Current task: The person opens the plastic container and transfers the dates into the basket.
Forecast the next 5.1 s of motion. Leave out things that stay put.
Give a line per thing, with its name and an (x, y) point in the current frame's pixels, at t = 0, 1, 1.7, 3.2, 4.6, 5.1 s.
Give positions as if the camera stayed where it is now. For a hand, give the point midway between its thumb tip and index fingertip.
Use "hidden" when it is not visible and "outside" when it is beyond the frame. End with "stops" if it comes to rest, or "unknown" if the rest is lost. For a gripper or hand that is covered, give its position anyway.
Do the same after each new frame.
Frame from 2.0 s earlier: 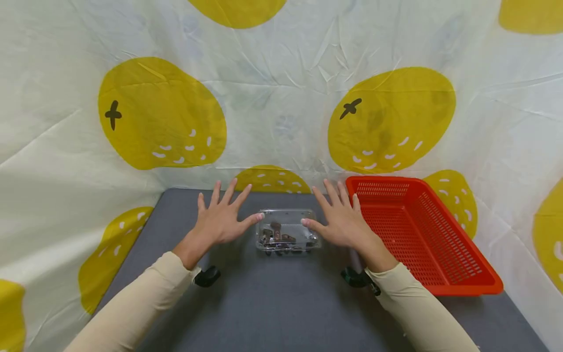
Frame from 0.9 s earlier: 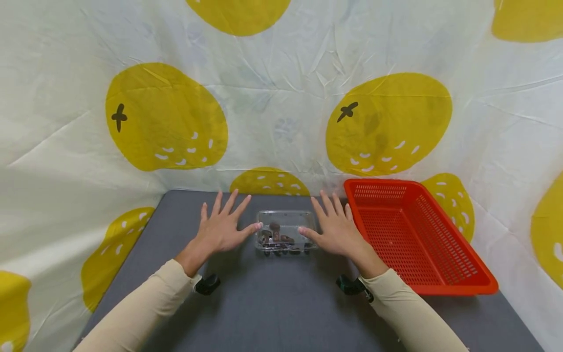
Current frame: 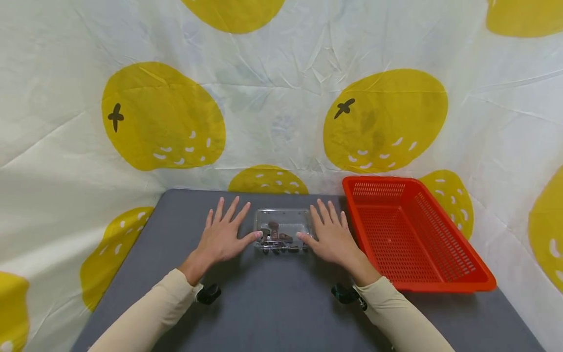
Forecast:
left hand: (259, 219) (257, 231) (252, 227) (261, 241) (265, 240) (265, 237)

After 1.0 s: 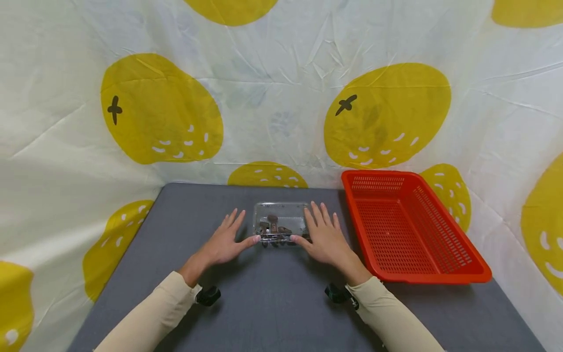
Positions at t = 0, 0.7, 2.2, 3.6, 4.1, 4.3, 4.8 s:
left hand: (256, 224) (252, 221) (261, 235) stops

